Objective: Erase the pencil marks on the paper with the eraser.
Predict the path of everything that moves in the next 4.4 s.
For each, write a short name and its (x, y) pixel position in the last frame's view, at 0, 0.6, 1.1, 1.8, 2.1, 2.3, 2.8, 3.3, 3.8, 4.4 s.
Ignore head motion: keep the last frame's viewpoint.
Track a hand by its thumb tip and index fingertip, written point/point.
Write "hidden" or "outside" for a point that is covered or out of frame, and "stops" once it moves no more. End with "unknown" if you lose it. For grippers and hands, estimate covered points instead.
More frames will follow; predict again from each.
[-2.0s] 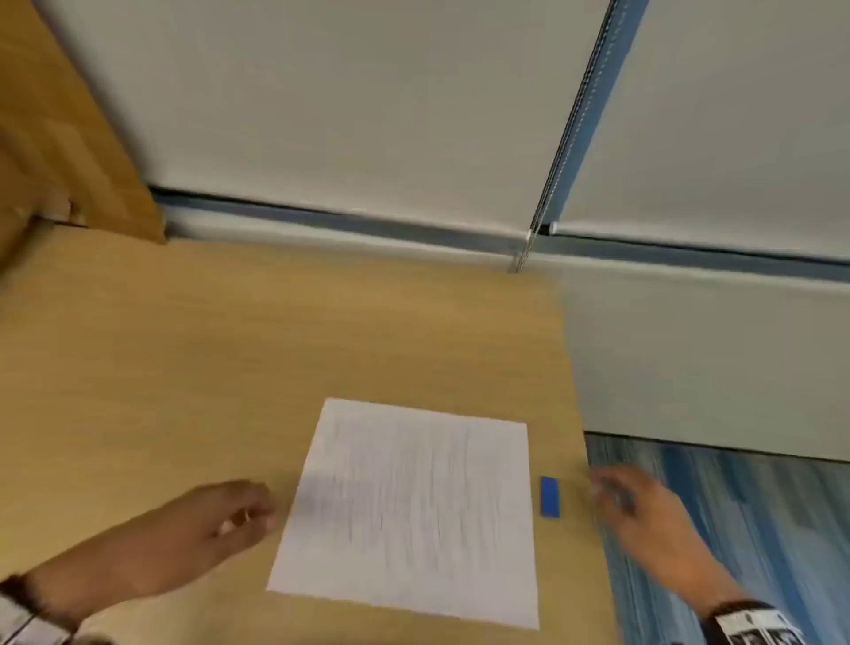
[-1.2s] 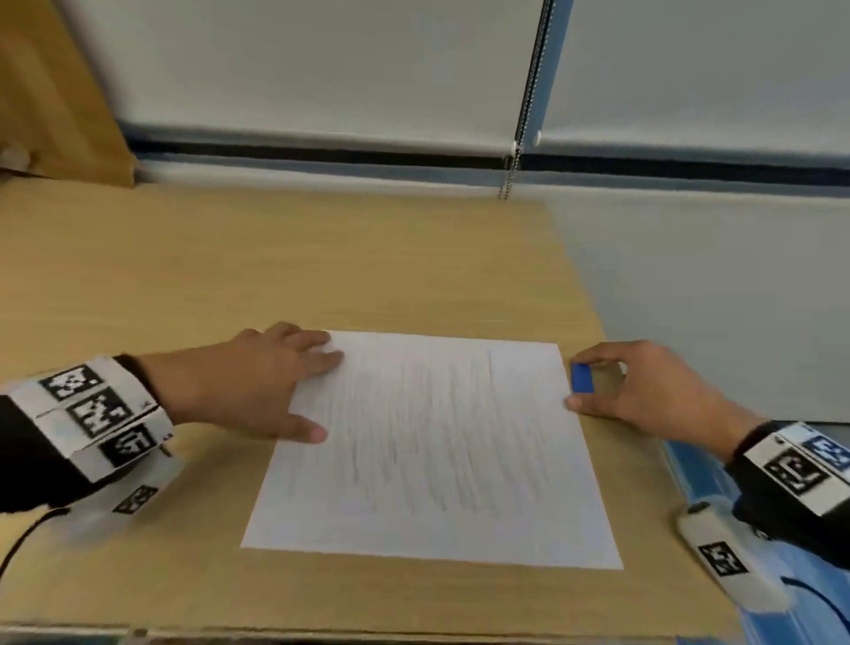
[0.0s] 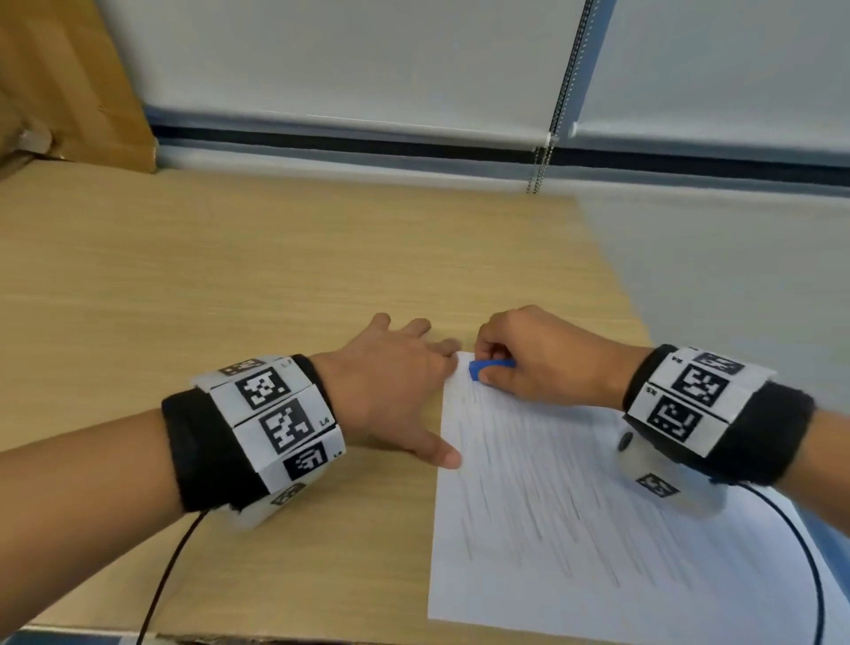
small blue eraser: (489, 368) (483, 365) (489, 368) (493, 410) (493, 399) (497, 369) (491, 410) (486, 394) (470, 463) (477, 500)
left hand: (463, 461)/(453, 362) (463, 465)/(456, 361) (455, 475)/(455, 354) (453, 495)/(463, 357) (453, 497)/(462, 353) (452, 497)/(461, 355) (454, 496)/(465, 354) (453, 495)/(464, 351) (448, 501)/(460, 352) (448, 504)/(458, 351)
right hand: (475, 369)/(483, 368) (471, 370)/(480, 368) (477, 369)/(487, 370) (475, 402)/(475, 397) (476, 391)/(477, 385) (482, 367)/(485, 364) (473, 402)/(473, 396) (469, 393)/(474, 388) (461, 457)/(463, 451) (472, 491)/(472, 487)

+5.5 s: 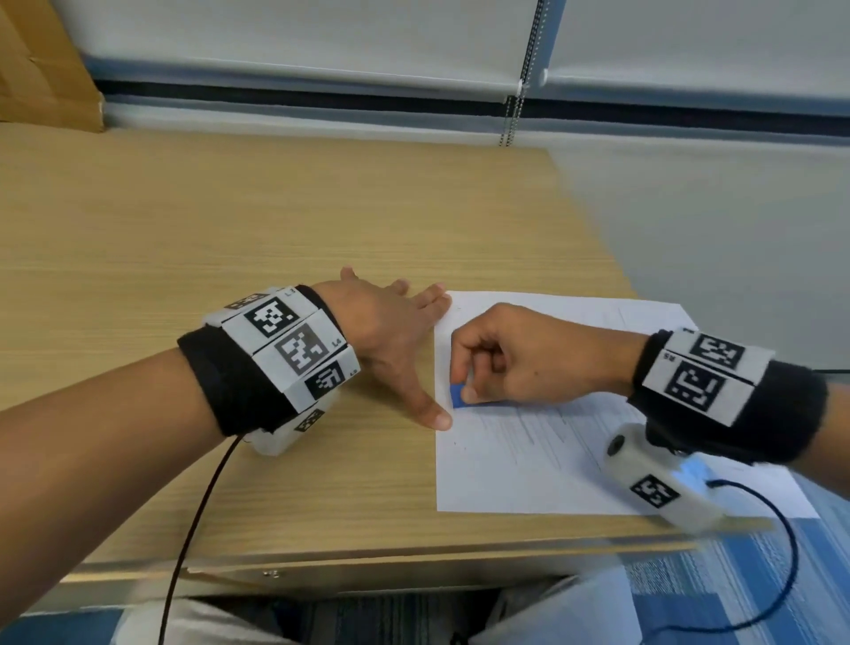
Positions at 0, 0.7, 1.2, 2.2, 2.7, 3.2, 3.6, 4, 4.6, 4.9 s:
small blue eraser: (466, 396) (470, 340) (477, 300) (485, 330) (491, 358) (496, 357) (496, 383) (486, 379) (494, 422) (490, 413)
right hand: (453, 395)/(457, 393) (459, 338)/(460, 334) (463, 299)/(470, 293) (469, 325)/(475, 320) (476, 353)/(480, 349) (478, 352)/(486, 351) (478, 374)/(483, 371) (468, 372)/(472, 369) (483, 406)/(488, 405) (482, 401)/(490, 399)

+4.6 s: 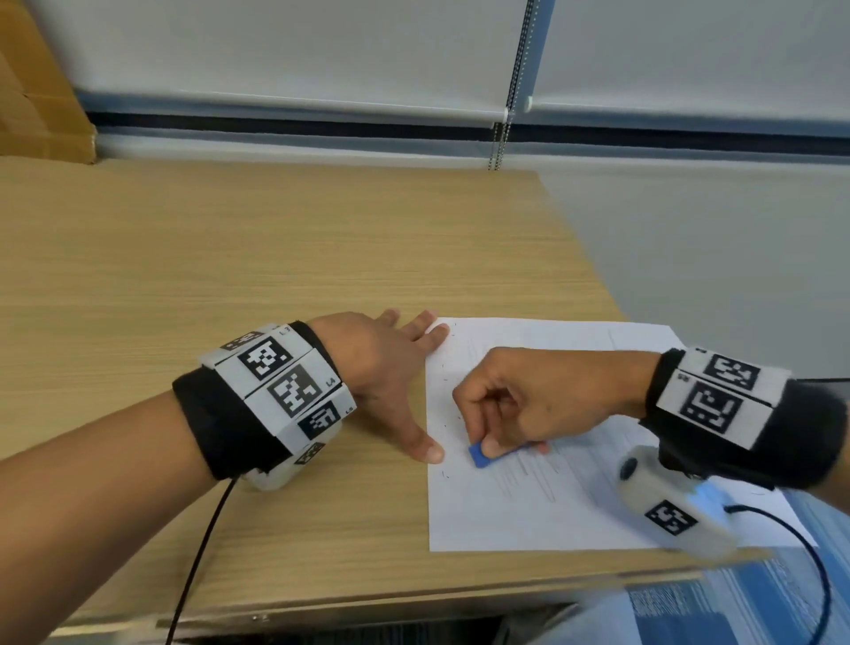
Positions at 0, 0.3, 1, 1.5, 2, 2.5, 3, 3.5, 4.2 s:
small blue eraser: (486, 453) (483, 444) (492, 456) (503, 477) (499, 439) (483, 333) (479, 360) (487, 345) (492, 335)
left hand: (434, 465)/(442, 324) (434, 465)/(443, 325) (435, 463)/(441, 324) (458, 515)/(454, 348) (461, 509)/(450, 342) (463, 510)/(452, 342) (462, 512)/(454, 340) (463, 507)/(452, 341) (461, 505)/(451, 340)
right hand: (475, 438)/(480, 436) (474, 432)/(482, 430) (477, 451)/(482, 448) (486, 466)/(492, 462) (489, 435)/(495, 434) (472, 326)/(475, 326) (461, 353)/(465, 351) (470, 336)/(473, 338) (477, 326)/(481, 327)

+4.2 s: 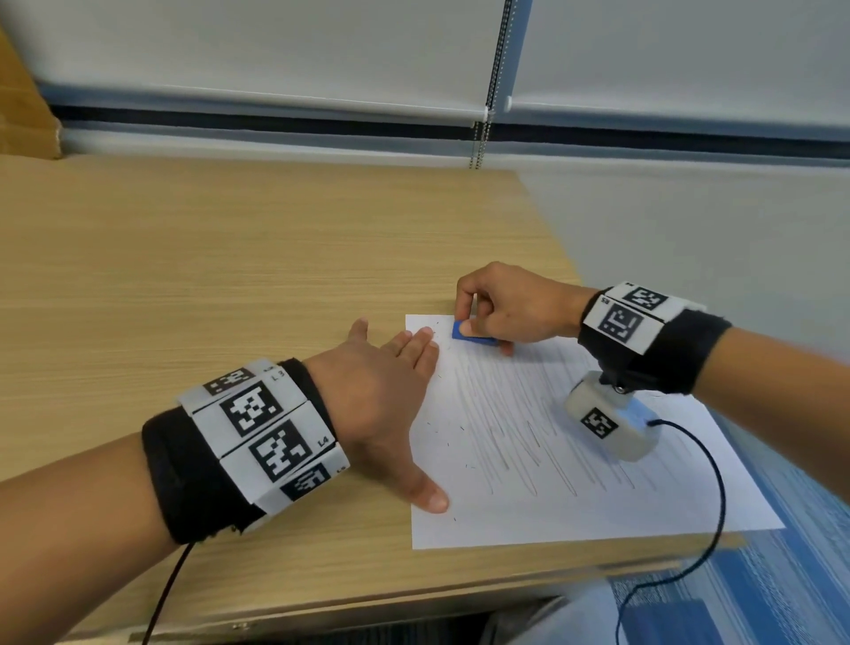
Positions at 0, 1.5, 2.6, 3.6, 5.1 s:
small blue eraser: (474, 332) (462, 415) (466, 474) (469, 389) (498, 450)
right hand: (459, 324)/(463, 324) (443, 407)/(449, 403) (452, 465)/(453, 463) (453, 381)/(453, 380) (480, 450)/(480, 449)

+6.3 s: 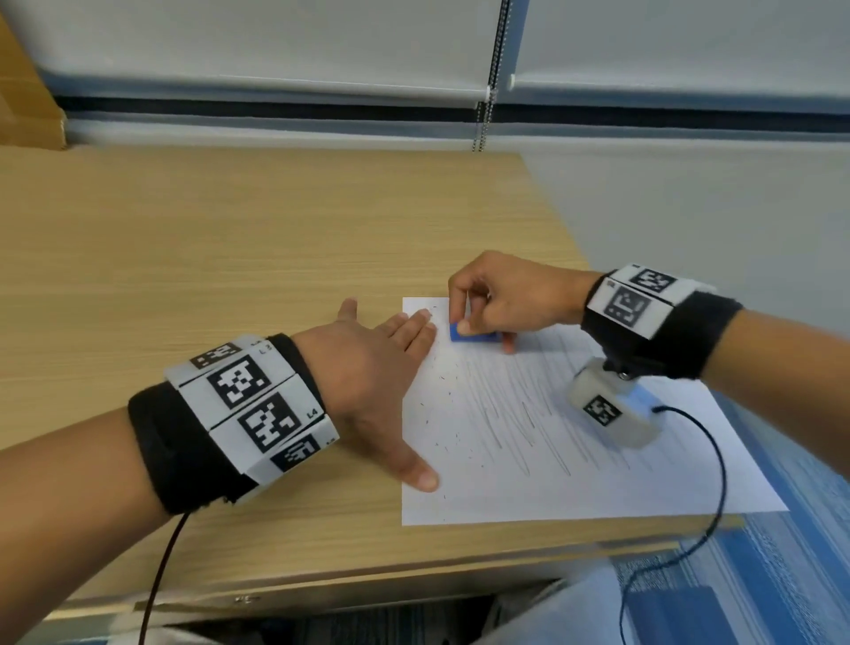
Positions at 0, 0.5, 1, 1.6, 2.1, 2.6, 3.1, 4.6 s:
small blue eraser: (473, 334) (476, 372) (474, 388) (493, 427) (491, 398) (508, 459) (537, 442) (647, 472)
left hand: (433, 484)/(431, 321) (436, 483)/(433, 320) (435, 484)/(446, 323) (435, 485)/(449, 326) (433, 485)/(448, 324) (432, 484)/(446, 325) (435, 485)/(449, 326) (478, 543)/(524, 426)
right hand: (456, 330)/(457, 328) (458, 368)/(461, 367) (459, 378)/(458, 380) (475, 416)/(478, 414) (480, 390)/(477, 393) (490, 450)/(491, 449) (523, 441)/(512, 437) (624, 488)/(611, 433)

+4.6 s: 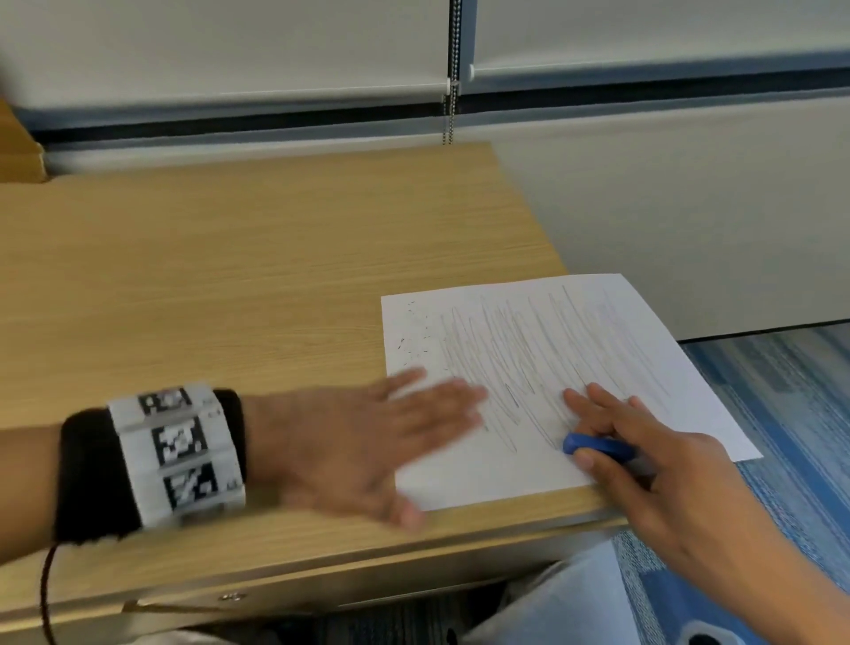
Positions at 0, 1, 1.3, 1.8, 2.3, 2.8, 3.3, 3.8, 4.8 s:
small blue eraser: (598, 447) (597, 444) (596, 443) (568, 381) (438, 302) (443, 325) (437, 299) (431, 342) (434, 331)
left hand: (430, 527)/(481, 411) (435, 397)/(445, 315) (422, 396)/(435, 317) (410, 402)/(413, 294) (408, 405)/(412, 293) (406, 406)/(418, 293) (407, 406)/(416, 292) (407, 408)/(421, 293) (407, 408)/(429, 296)
right hand: (579, 464)/(560, 410) (570, 466)/(556, 411) (563, 454)/(566, 395) (536, 390)/(538, 389) (424, 302)/(433, 303) (434, 327)/(439, 327) (431, 304)/(437, 303) (425, 347)/(434, 342) (433, 339)/(440, 333)

